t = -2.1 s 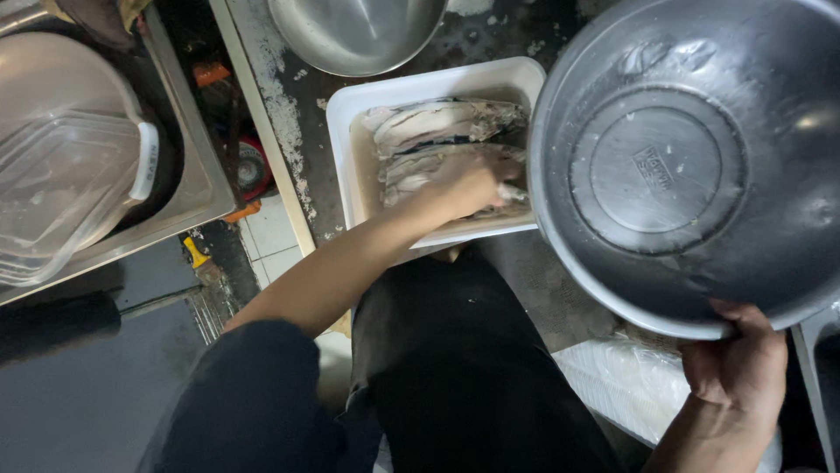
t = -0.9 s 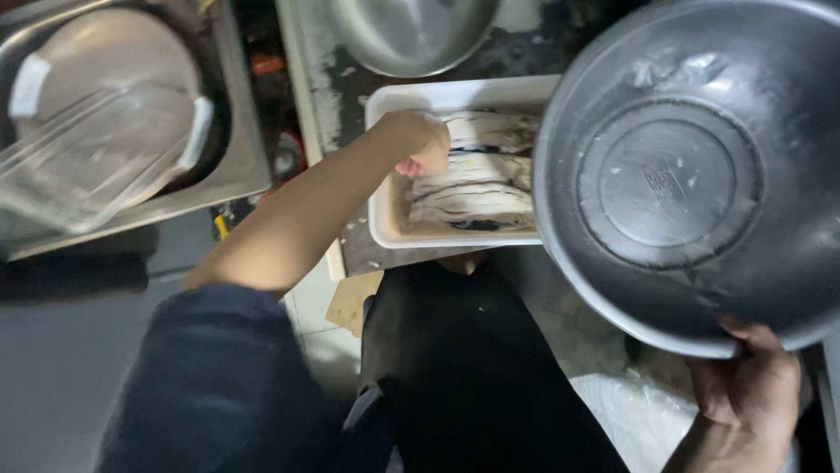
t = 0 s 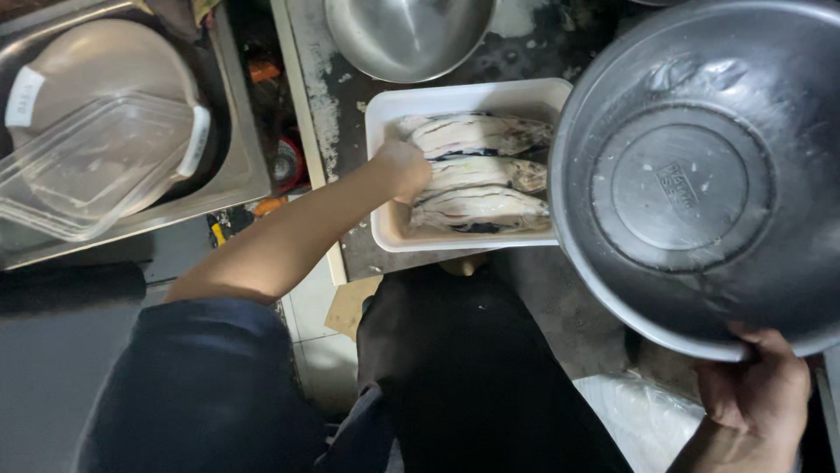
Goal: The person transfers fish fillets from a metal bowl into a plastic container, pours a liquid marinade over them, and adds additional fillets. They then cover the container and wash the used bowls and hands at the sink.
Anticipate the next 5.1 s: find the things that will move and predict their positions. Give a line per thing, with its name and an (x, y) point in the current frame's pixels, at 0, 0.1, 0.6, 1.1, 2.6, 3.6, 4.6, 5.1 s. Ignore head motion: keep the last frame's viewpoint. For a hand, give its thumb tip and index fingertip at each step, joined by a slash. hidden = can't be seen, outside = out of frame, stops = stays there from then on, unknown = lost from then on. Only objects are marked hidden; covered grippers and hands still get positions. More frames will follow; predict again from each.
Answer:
large metal basin: (713, 180) (713, 178) (715, 192) (718, 182) (720, 179) (729, 191) (539, 103) (518, 83)
left hand: (401, 189)/(401, 182) (417, 194)/(415, 178) (503, 162)/(497, 163) (408, 186)/(399, 185) (453, 127)/(450, 126) (508, 123)/(498, 127) (465, 200)/(453, 204) (449, 175)/(451, 167)
right hand: (746, 329)/(746, 295) (750, 327)/(732, 303) (739, 338)/(751, 296) (746, 336)/(747, 309) (744, 333)/(750, 298) (731, 342)/(745, 303) (596, 214)/(585, 199) (592, 196)/(576, 180)

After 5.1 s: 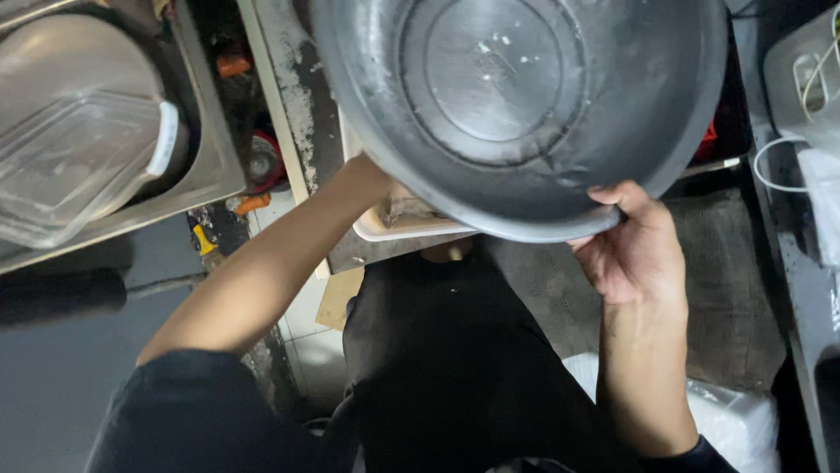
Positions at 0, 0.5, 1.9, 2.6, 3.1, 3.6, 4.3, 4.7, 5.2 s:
large metal basin: (517, 68) (675, 56) (766, 130) (711, 90) (278, 13) (131, 63) (58, 96) (26, 113) (6, 125)
clear plastic lid: (68, 166) (68, 166) (68, 166) (68, 166) (68, 166) (82, 161) outside outside outside
left hand: (442, 171)/(443, 162) (432, 174)/(414, 182) (525, 168)/(511, 168) (486, 117)/(481, 91) (284, 122)/(279, 109) (34, 204)/(40, 201) outside outside outside
right hand: (603, 192)/(583, 174) (710, 197)/(688, 171) (748, 287)/(752, 245) (701, 266)/(718, 239) (495, 131)/(495, 123) (378, 111)/(369, 109) (239, 81)/(240, 89) (201, 109)/(211, 113) (356, 3)/outside

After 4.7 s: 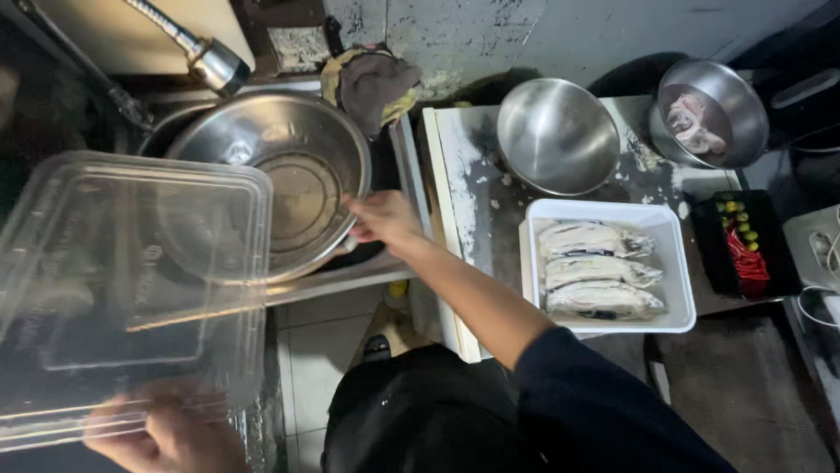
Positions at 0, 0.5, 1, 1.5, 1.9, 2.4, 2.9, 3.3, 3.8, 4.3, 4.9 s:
large metal basin: (266, 187) (247, 194) stops
small steel mixing bowl: (558, 135) (523, 115) (322, 132) (245, 169) stops
white plastic container of fish: (609, 267) (609, 267) (609, 267) (609, 267) (609, 267) (609, 267) (602, 272) (594, 274) (589, 273) (578, 278) (575, 281)
clear plastic lid: (125, 296) (140, 281) (81, 220) (134, 291) (452, 260) (557, 286) (572, 283) (571, 283) (569, 278) (563, 282) (561, 286)
left hand: (155, 395)/(139, 395) (184, 364)/(159, 364) (183, 333)/(132, 335) (241, 382)/(179, 371) (386, 306)/(355, 263) (484, 286)/(466, 261) (504, 270)/(479, 250) (500, 266)/(479, 246) (498, 257)/(478, 239) (496, 271)/(478, 269) (487, 266)/(478, 259)
right hand: (361, 199)/(357, 203) (502, 145)/(490, 137) (392, 169)/(382, 177) (284, 390)/(273, 327) (573, 304)/(564, 276) (629, 277)/(628, 263) (633, 275)/(643, 256) (632, 275)/(636, 260) (631, 261)/(627, 266) (621, 272)/(617, 282) (621, 292)/(614, 297)

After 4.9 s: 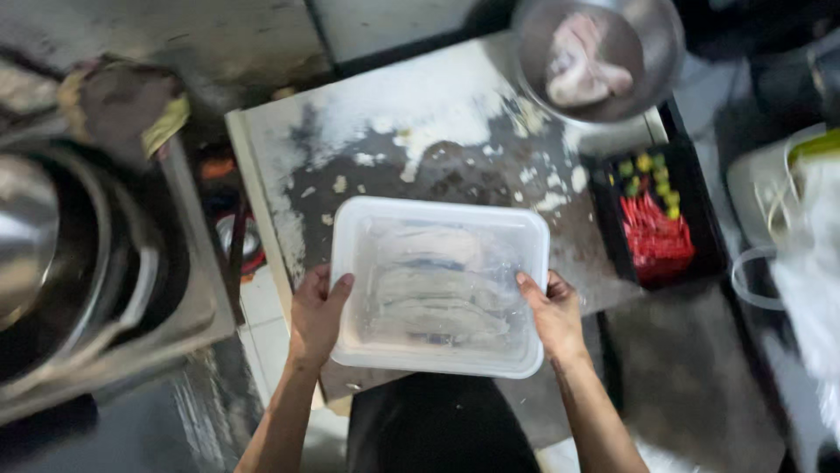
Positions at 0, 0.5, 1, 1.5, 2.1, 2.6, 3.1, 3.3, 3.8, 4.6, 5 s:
white plastic container of fish: (440, 286) (506, 327) outside outside outside outside outside outside hidden hidden hidden
clear plastic lid: (440, 286) (503, 325) outside outside outside outside outside outside hidden hidden hidden
left hand: (348, 277)/(344, 268) (424, 234)/(431, 218) (621, 381)/(633, 368) outside outside outside outside outside outside (399, 457)/(400, 442) (252, 407)/(254, 396)
right hand: (522, 277)/(519, 282) (581, 404)/(571, 397) outside outside outside outside outside outside outside (490, 407)/(480, 404) (374, 305)/(362, 303)

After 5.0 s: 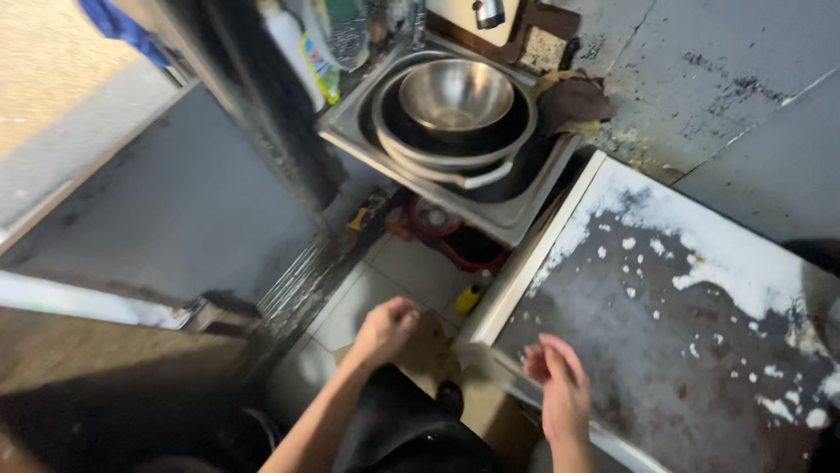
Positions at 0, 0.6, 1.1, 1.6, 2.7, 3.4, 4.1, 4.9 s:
large metal basin: (455, 116) (462, 143) (465, 135) (465, 135) (465, 135) (472, 152) (465, 136) (465, 136)
small steel mixing bowl: (455, 96) (455, 96) (467, 113) (462, 122) (456, 120) (515, 54) (466, 109) (466, 109)
green and yellow sponge: (341, 11) (341, 11) (341, 11) (341, 11) (341, 11) (341, 11) (372, 16) outside
left hand: (413, 315)/(415, 311) (431, 56)/(417, 49) (512, 52)/(513, 38) (525, 110)/(526, 112) (469, 105)/(455, 95) (433, 129)/(430, 115) (360, 44)/(359, 17) (275, 20)/outside
right hand: (552, 349)/(541, 339) (508, 203)/(532, 206) (505, 168)/(533, 145) (508, 171)/(523, 161) (496, 165)/(509, 151) (554, 125)/(558, 133) (505, 159)/(528, 149) (280, 23)/outside

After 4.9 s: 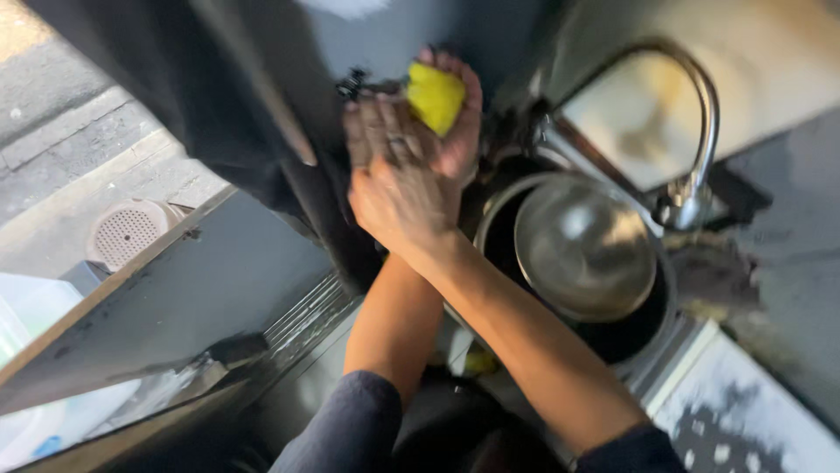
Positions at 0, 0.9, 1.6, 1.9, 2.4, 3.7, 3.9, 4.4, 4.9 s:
small steel mixing bowl: (584, 250) (552, 263) (525, 269) (528, 265) (550, 263) (607, 275) (583, 269) (639, 277) (596, 271)
green and yellow sponge: (434, 96) hidden hidden hidden hidden (561, 277) (551, 277) (527, 278) (527, 278)
left hand: (379, 122)/(401, 90) (551, 280)/(576, 271) (570, 285)/(581, 278) (556, 293)/(561, 282) (534, 321)/(530, 304) (565, 312)/(560, 275) (621, 307)/(646, 274) (538, 225)/(525, 196) (651, 172)/(630, 139)
right hand: (387, 132)/(393, 77) (602, 306)/(606, 302) (598, 304)/(614, 288) (596, 307)/(610, 292) (625, 293)/(636, 283) (647, 312)/(637, 288) (635, 308)/(626, 280) (676, 308)/(671, 295) (681, 264)/(660, 256)

